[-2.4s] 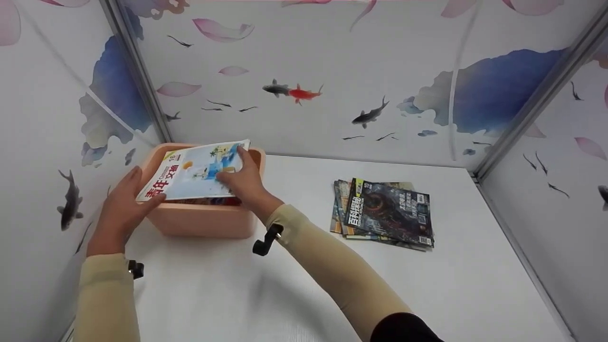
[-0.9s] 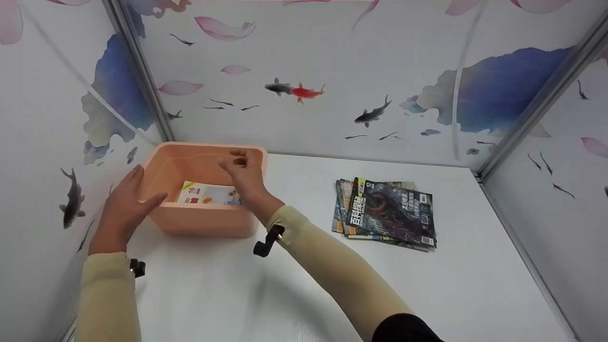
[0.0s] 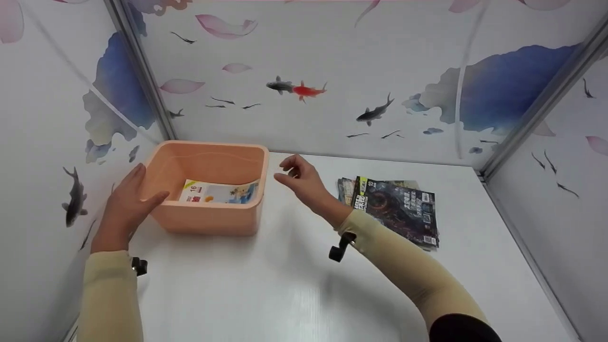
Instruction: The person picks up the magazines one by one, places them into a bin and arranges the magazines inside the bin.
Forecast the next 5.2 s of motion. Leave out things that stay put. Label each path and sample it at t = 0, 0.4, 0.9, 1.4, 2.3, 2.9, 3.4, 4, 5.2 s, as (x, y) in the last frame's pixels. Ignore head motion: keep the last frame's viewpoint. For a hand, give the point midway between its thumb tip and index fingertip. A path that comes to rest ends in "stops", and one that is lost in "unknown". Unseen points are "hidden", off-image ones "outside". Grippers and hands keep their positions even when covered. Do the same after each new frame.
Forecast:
right hand: (283, 173) (324, 188) (373, 202) (405, 217) (434, 211) (427, 212) (421, 217) (422, 215) (428, 211)

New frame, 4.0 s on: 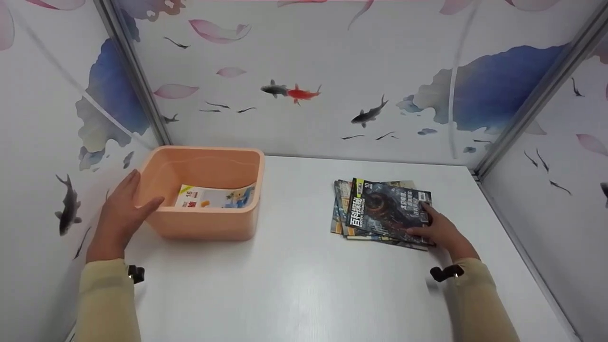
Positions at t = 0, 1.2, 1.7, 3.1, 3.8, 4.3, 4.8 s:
dark magazine with yellow corner label: (390, 210) (397, 204) (395, 206) (383, 200) (372, 197) (367, 191) (362, 188)
right hand: (418, 216) (424, 211) (423, 209) (412, 205) (401, 202) (398, 197) (395, 193)

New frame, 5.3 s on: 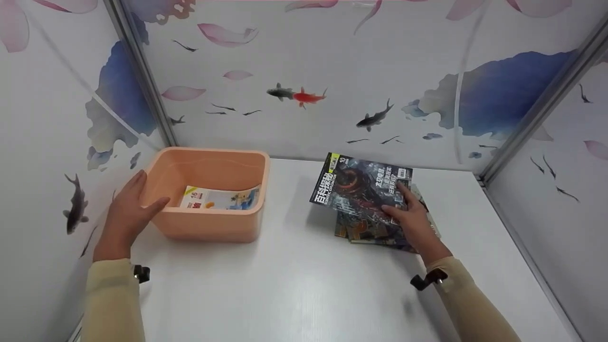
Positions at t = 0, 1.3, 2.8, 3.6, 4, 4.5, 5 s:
dark magazine with yellow corner label: (362, 187) (345, 174) (314, 163) (293, 162) (278, 161) (260, 161) (245, 161)
right hand: (394, 193) (380, 181) (351, 167) (331, 164) (317, 163) (300, 163) (286, 163)

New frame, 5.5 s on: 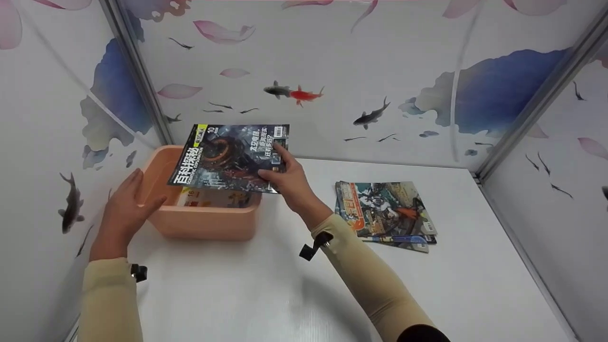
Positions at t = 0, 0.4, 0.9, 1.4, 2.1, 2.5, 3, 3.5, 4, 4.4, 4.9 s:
dark magazine with yellow corner label: (231, 157) (220, 157) (212, 160) (204, 165) (201, 168) (199, 171) (200, 175) (199, 175) (203, 175) (212, 180) (216, 185)
right hand: (271, 158) (260, 158) (251, 159) (242, 161) (238, 162) (236, 164) (233, 170) (231, 170) (230, 175) (233, 175) (256, 173)

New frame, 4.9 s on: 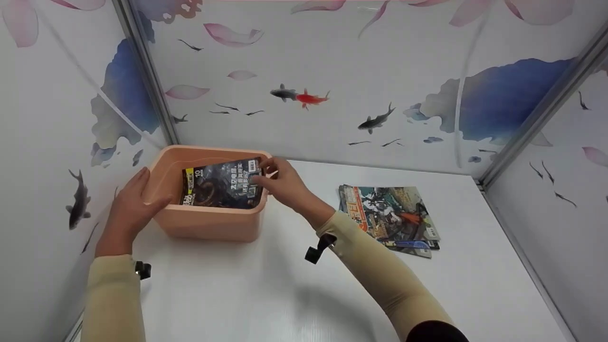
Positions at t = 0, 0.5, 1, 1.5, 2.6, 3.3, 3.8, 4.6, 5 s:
right hand: (262, 174) (308, 190) (346, 201) (387, 208) (428, 214) (422, 213) (417, 215) stops

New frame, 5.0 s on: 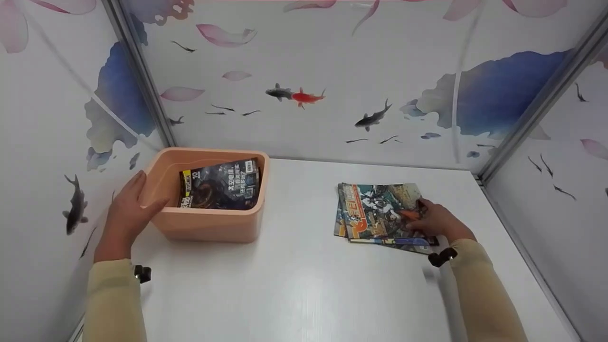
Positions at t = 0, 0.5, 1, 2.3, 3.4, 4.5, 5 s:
colorful illustrated magazine with orange title: (387, 210) (385, 209) (381, 210) (378, 211) (374, 196) (365, 177) (357, 170)
right hand: (415, 213) (415, 210) (411, 210) (412, 211) (409, 199) (403, 186) (398, 179)

